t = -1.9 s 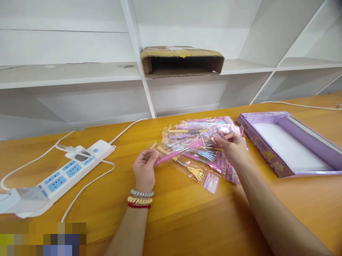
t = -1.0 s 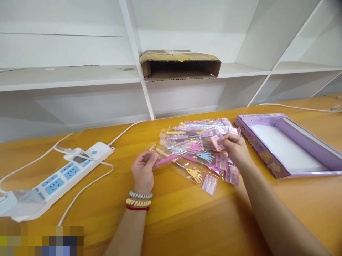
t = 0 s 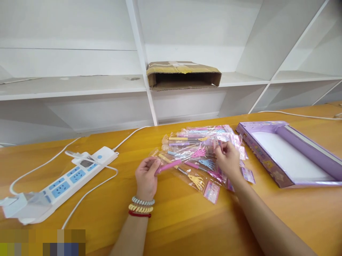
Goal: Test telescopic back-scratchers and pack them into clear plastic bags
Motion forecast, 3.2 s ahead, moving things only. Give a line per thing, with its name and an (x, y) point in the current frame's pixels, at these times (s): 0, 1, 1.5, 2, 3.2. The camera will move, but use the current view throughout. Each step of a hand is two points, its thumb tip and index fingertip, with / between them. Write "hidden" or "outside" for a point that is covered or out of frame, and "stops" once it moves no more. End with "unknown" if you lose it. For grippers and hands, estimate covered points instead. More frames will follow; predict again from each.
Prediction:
right hand: (216, 146)/(220, 151) (223, 139)/(229, 140) (222, 142)/(229, 140) (221, 142)/(218, 144) (215, 148)/(216, 147)

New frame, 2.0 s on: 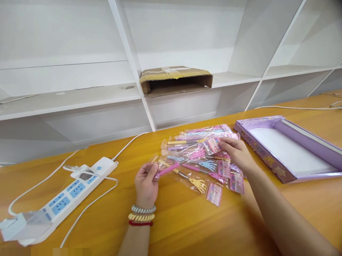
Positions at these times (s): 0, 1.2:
right hand: (219, 143)/(216, 145) (213, 149)/(214, 148)

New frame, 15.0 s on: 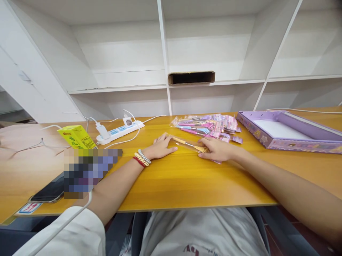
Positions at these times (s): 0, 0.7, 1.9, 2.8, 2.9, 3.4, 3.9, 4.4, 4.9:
yellow telescopic back-scratcher: (189, 144) (192, 146) (190, 146) (190, 147) (190, 148) (191, 148) (187, 138) (187, 141) (163, 114)
clear plastic bag with pink header: (192, 146) (196, 149) (194, 148) (194, 150) (194, 150) (195, 151) (194, 139) (199, 139) (207, 125)
left hand: (178, 148)/(174, 138) (179, 147)/(176, 139) (172, 142)/(170, 144) (171, 145)/(169, 145) (171, 145)/(170, 145) (172, 145)/(171, 146) (166, 137)/(166, 137) (175, 145)/(174, 145) (154, 125)/(154, 130)
right hand: (200, 155)/(198, 145) (203, 155)/(198, 148) (202, 153)/(199, 146) (202, 154)/(198, 146) (202, 154)/(198, 146) (201, 159)/(199, 144) (212, 143)/(206, 134) (210, 141)/(205, 135) (219, 132)/(221, 128)

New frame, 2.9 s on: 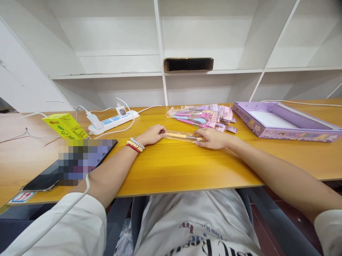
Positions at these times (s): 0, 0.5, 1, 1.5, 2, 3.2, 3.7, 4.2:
yellow telescopic back-scratcher: (186, 137) (186, 137) (183, 127) (183, 130) (158, 103) (185, 132) (186, 133) (188, 134)
clear plastic bag with pink header: (190, 138) (191, 139) (191, 128) (196, 128) (204, 114) (193, 128) stops
left hand: (167, 135)/(166, 135) (168, 135)/(167, 135) (161, 127)/(161, 127) (171, 134)/(170, 135) (150, 115)/(149, 120) (174, 133)/(171, 134) (174, 135)/(173, 133) (178, 137)/(170, 140)
right hand: (197, 143)/(194, 136) (197, 147)/(195, 134) (208, 133)/(202, 124) (206, 131)/(200, 124) (215, 122)/(217, 118) (196, 134)/(192, 133) (198, 136)/(193, 135) (194, 136)/(198, 137)

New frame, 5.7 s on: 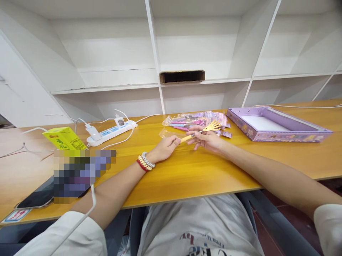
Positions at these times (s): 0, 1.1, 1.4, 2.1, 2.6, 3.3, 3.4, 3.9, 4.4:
yellow telescopic back-scratcher: (196, 134) (214, 104) (186, 129) (181, 136) (181, 134) (181, 135) (181, 135) stops
left hand: (181, 140)/(178, 147) (181, 145)/(182, 142) (174, 135)/(170, 126) (165, 130)/(164, 131) (164, 131)/(163, 129) (163, 137)/(162, 137) (165, 137)/(163, 136) (168, 136)/(168, 132) (169, 136)/(168, 130)
right hand: (196, 134)/(191, 130) (205, 120)/(203, 124) (198, 135)/(198, 133) (195, 137)/(203, 141) (199, 136)/(199, 138) (200, 138)/(199, 136) (200, 137)/(199, 136) (198, 136)/(201, 139) (196, 137)/(201, 140)

